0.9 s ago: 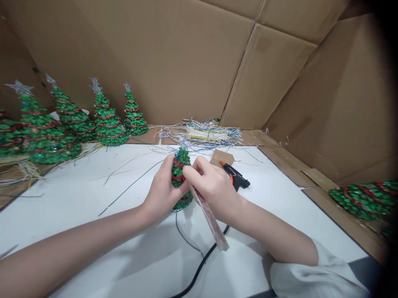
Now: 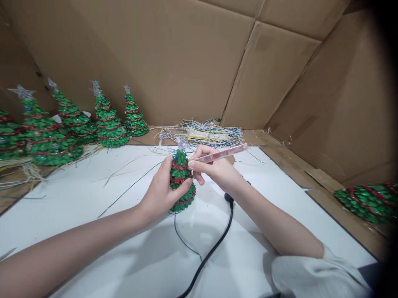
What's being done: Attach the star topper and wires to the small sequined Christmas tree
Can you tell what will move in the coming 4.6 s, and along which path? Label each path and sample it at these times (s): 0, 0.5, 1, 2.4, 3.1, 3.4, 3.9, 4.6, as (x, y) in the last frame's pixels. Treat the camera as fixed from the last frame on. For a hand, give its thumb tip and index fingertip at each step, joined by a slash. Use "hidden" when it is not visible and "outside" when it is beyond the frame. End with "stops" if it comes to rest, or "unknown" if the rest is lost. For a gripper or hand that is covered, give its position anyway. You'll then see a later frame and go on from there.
long thin metal craft blade: (218, 155) (219, 154) (218, 155) (220, 187) (209, 200) (211, 195) (211, 200) (209, 203)
left hand: (190, 179)/(183, 167) (174, 169)/(176, 167) (181, 166)/(177, 170) (159, 152)/(158, 155) (185, 178)/(177, 172) stops
right hand: (189, 165)/(196, 165) (189, 163)/(195, 164) (189, 163)/(196, 164) (191, 169)/(190, 171) (185, 177)/(186, 179) stops

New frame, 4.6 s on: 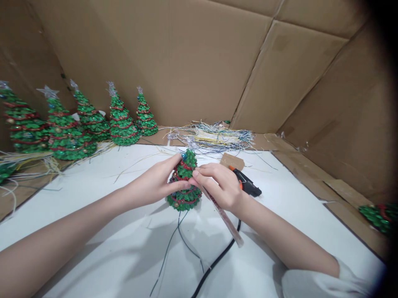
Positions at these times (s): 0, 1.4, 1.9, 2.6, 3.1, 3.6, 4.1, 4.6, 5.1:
long thin metal craft blade: (218, 209) (226, 205) (217, 214) (233, 162) (222, 206) (234, 186) (224, 206) (235, 185) (235, 174)
right hand: (196, 179)/(193, 179) (195, 181)/(196, 181) (192, 178)/(194, 181) (196, 162)/(202, 171) (193, 177)/(194, 180) (196, 169)/(199, 177) (193, 176)/(200, 181) (195, 168)/(208, 182) (200, 163)/(210, 178)

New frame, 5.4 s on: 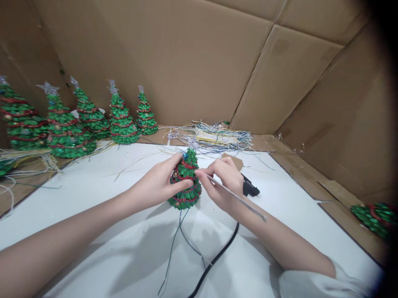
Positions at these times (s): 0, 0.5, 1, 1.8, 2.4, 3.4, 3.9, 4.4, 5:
long thin metal craft blade: (231, 195) (237, 172) (234, 167) (227, 194) (234, 190) (242, 207) (254, 174) (260, 152) (254, 172)
left hand: (193, 180)/(187, 173) (192, 180)/(189, 172) (192, 182)/(189, 171) (192, 181)/(184, 174) (193, 181)/(187, 174) (190, 186)/(186, 185) (152, 144)/(137, 158) unknown
right hand: (198, 172)/(206, 182) (199, 162)/(212, 177) (204, 161)/(211, 175) (196, 174)/(204, 180) (201, 171)/(208, 181) (199, 188)/(206, 194) (218, 155)/(225, 168) (256, 163)/(259, 162) (257, 163)/(260, 162)

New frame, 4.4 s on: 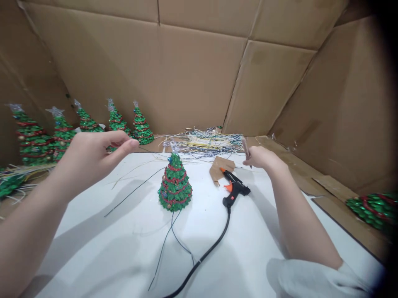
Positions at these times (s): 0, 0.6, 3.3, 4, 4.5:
long thin metal craft blade: (247, 152) (246, 172) stops
right hand: (245, 164)/(248, 162) (248, 164)/(252, 162) (240, 153)/(246, 153) stops

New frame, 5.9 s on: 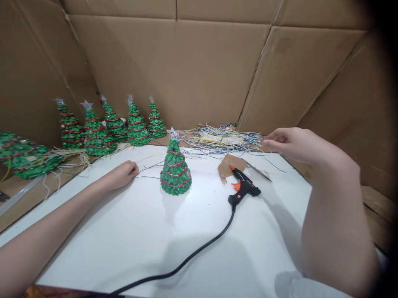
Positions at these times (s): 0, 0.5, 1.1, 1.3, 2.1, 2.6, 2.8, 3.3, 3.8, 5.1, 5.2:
green and white wire pair: hidden hidden (136, 160) (127, 148) (125, 69) (320, 122) (299, 143) (308, 146) (263, 164) (268, 194) (262, 198)
left hand: (139, 172)/(136, 175) (143, 170)/(138, 174) (126, 161)/(126, 159) (114, 150)/(118, 151) (98, 62)/(109, 66) (191, 157)/(193, 163) (196, 166)/(193, 175) (192, 157)/(190, 167) (192, 154)/(187, 169) (188, 151)/(181, 164) (190, 153)/(183, 164)

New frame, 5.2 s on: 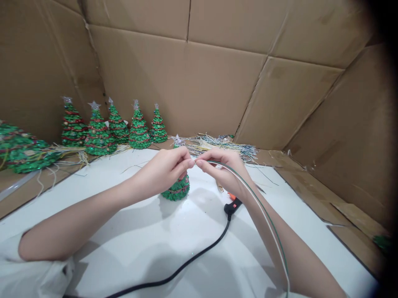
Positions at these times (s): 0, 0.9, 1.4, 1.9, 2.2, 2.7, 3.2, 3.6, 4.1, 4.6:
small green sequined Christmas tree with star: (177, 183) (171, 176) (166, 162) (150, 170) (148, 174) (151, 178) (150, 178) (151, 180) (151, 180) (156, 177)
green and white wire pair: (259, 205) (189, 179) (151, 162) (199, 233) (189, 245) (183, 256) (180, 254) (175, 255) (186, 256) (198, 253)
left hand: (195, 160)/(187, 170) (146, 170)/(147, 178) (148, 168)/(157, 182) (129, 155)/(138, 155) (134, 158)/(141, 159) (137, 161)/(143, 162) (138, 162)/(144, 163) (141, 163)/(146, 167) (143, 164)/(151, 165) (144, 165)/(150, 166)
right hand: (197, 160)/(196, 166) (167, 135)/(167, 134) (181, 116)/(180, 117) (190, 164)/(192, 169) (186, 180)/(184, 182) (181, 187)/(182, 190) (182, 187)/(185, 189) (177, 189)/(184, 193) (175, 193)/(182, 197) (172, 198)/(179, 204)

